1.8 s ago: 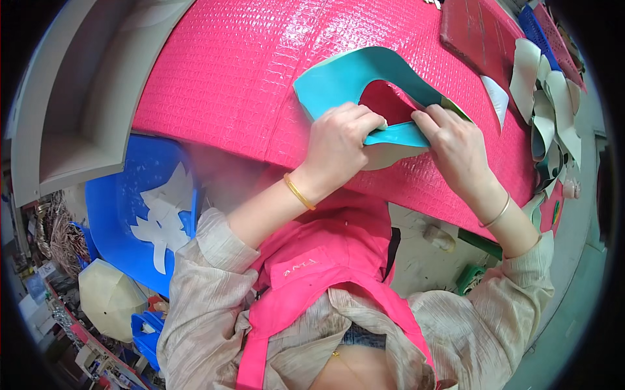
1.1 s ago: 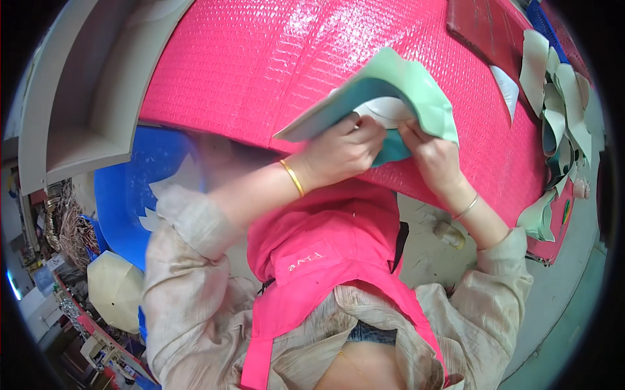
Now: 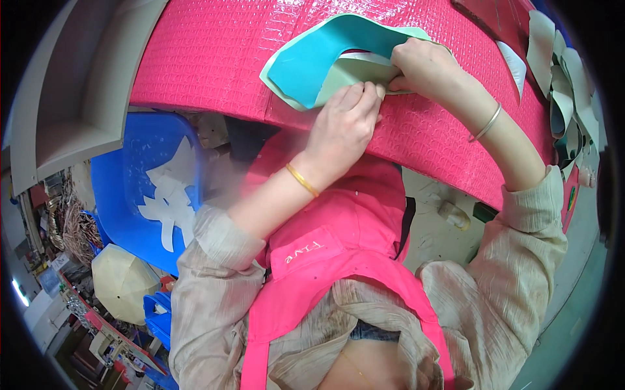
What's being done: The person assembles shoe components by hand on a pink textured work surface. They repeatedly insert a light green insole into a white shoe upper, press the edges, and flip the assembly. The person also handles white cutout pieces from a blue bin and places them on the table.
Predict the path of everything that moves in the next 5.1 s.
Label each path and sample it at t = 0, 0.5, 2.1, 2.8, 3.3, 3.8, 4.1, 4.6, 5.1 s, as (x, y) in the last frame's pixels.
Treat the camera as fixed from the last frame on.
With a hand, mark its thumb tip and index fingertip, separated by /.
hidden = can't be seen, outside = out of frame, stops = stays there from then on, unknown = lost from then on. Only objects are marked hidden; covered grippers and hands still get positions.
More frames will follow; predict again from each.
mint green shoe upper with teal lining: (337, 57) (334, 63) (415, 55) (479, 61) (459, 58) (480, 52) (465, 59) (452, 56) (453, 58)
left hand: (378, 120)/(387, 94) (399, 114)/(405, 90) (437, 104)/(441, 85) (430, 100)/(426, 98) (424, 95)/(429, 89) (439, 107)/(436, 105) (409, 121)/(406, 118) (418, 120)/(428, 95) (424, 123)/(433, 96)
right hand: (400, 83)/(404, 71) (414, 70)/(408, 62) (421, 54)/(415, 53) (446, 80)/(450, 73) (448, 69)/(450, 60) (462, 83)/(453, 71) (454, 99)/(447, 75) (423, 65)/(418, 49) (442, 80)/(436, 64)

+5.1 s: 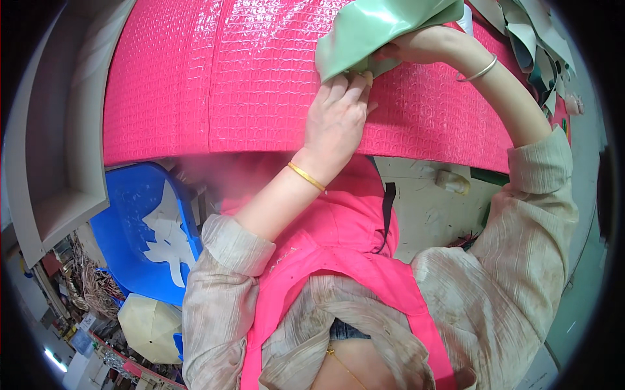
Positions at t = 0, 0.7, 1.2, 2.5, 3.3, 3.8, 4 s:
mint green shoe upper with teal lining: (381, 29) (389, 29) (398, 29) (395, 26) (400, 20) (361, 34) (367, 43)
left hand: (368, 106)/(368, 76) (386, 101)/(388, 74) (389, 98)/(383, 86) (410, 82)/(402, 64) (344, 89)/(342, 72) (369, 133)/(378, 108) (378, 128)/(382, 95)
right hand: (379, 55)/(370, 42) (369, 54)/(359, 39) (401, 46)/(388, 30) (407, 39)/(397, 28) (374, 95)/(361, 57) (431, 113)/(430, 107) (431, 117)/(433, 113)

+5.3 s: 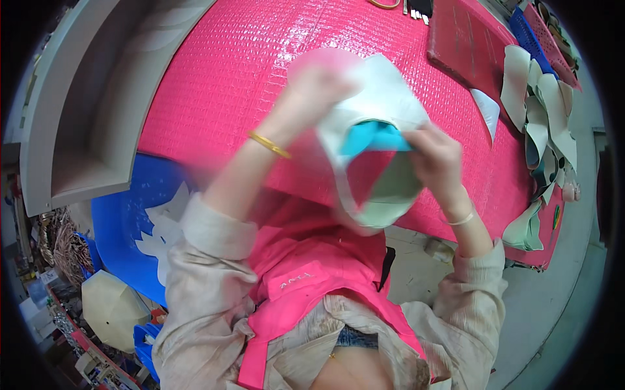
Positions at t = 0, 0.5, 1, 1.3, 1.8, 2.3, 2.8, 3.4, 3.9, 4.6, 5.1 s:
mint green shoe upper with teal lining: (376, 132) (383, 162) (360, 149) (353, 159) (355, 187) (360, 186) (356, 181) (355, 179) (366, 181) (365, 180) (376, 154)
left hand: (357, 87)/(340, 97) (334, 170)/(333, 157) (325, 123)/(321, 111) (337, 232)/(334, 230) (338, 199)/(338, 171) (343, 179)/(346, 153) (345, 167)/(352, 144) (332, 168)/(338, 140) (345, 176)/(353, 151) (364, 159)/(374, 139) (356, 248)/(357, 240)
right hand: (413, 147)/(406, 138) (426, 152)/(423, 150) (388, 128)/(387, 123) (378, 106)/(377, 104) (349, 152)/(344, 133) (346, 137)/(344, 120) (362, 129)/(359, 112) (362, 131)/(359, 115) (359, 131)/(358, 116) (384, 127)/(388, 118) (399, 146)/(399, 130)

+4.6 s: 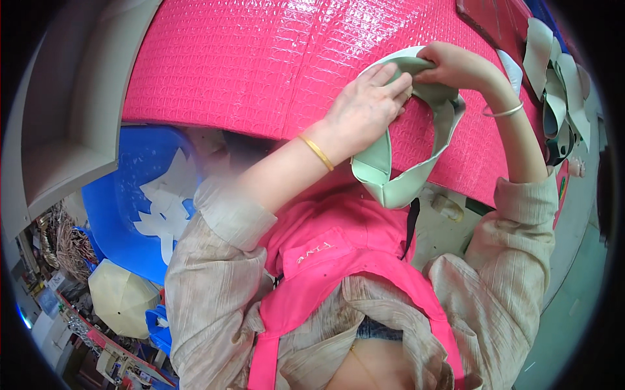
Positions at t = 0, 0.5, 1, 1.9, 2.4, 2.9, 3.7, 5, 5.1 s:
mint green shoe upper with teal lining: (400, 132) (414, 104) (434, 131) (434, 138) (442, 148) (436, 139) (435, 127) (444, 132) (446, 132)
left hand: (402, 108)/(413, 87) (396, 209)/(394, 200) (411, 145)/(421, 118) (470, 80)/(483, 66) (470, 125)/(471, 114) (469, 109)/(466, 98) (413, 143)/(422, 118) (430, 135)/(439, 120) (431, 135)/(439, 118)
right hand: (419, 75)/(420, 66) (437, 97)/(434, 80) (429, 93)/(428, 81) (461, 131)/(459, 124) (462, 167)/(461, 150) (459, 148)/(462, 135) (444, 105)/(452, 96) (452, 119)/(459, 97) (453, 121)/(459, 98)

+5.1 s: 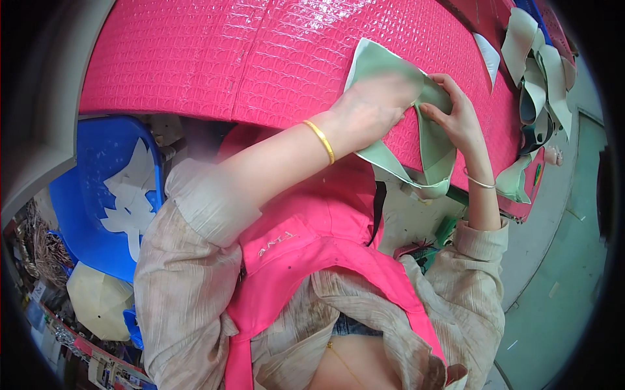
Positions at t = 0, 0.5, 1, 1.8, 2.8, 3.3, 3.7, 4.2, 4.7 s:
mint green shoe upper with teal lining: (415, 112) (415, 117) (413, 119) (392, 100) (380, 62) (378, 35) (402, 69) (458, 82) (465, 118)
left hand: (398, 114)/(407, 97) (406, 127)/(424, 110) (408, 110)/(423, 97) (374, 97)/(391, 73) (360, 13)/(368, 22) outside (414, 3)/(407, 13) (448, 103)/(431, 101) (393, 188)/(394, 172)
right hand: (423, 101)/(430, 78) (436, 112)/(444, 92) (428, 151)/(414, 115) (401, 131)/(407, 88) (434, 95)/(441, 68) (377, 41)/(388, 64) (376, 179)/(386, 157) (489, 74)/(474, 62) (501, 82)/(488, 79)

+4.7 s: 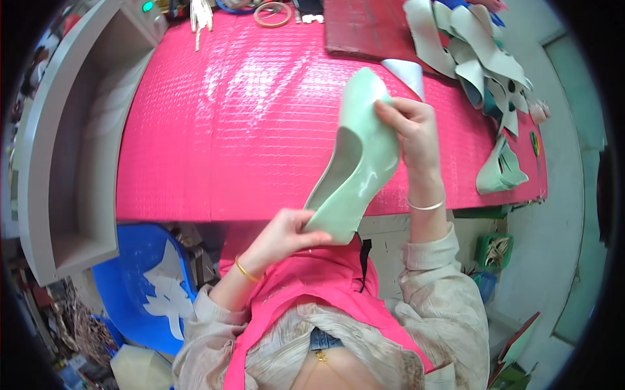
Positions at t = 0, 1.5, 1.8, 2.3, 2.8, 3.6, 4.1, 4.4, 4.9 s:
mint green shoe upper with teal lining: (361, 156) (499, 168) (473, 174) stops
white shoe upper with teal lining: (428, 39) (428, 39) (434, 46) (382, 22) (299, 12) (282, 163) (295, 139) (293, 132) (288, 130)
bunch of white and teal shoe uppers: (488, 60) (488, 60) (488, 60) (494, 48) (469, 38) (452, 43) stops
left hand: (329, 238)/(333, 225) (376, 173)/(383, 151) (421, 38)/(442, 25) outside outside (227, 160)/(213, 122) (252, 110)/(256, 102) (249, 105)/(252, 96) (246, 106)/(250, 98)
right hand: (378, 103)/(371, 108) (492, 155)/(495, 165) (467, 38)/(471, 20) outside (407, 20)/outside (278, 150)/(263, 108) (321, 116)/(314, 118) (328, 135)/(330, 139) (331, 152)/(334, 139)

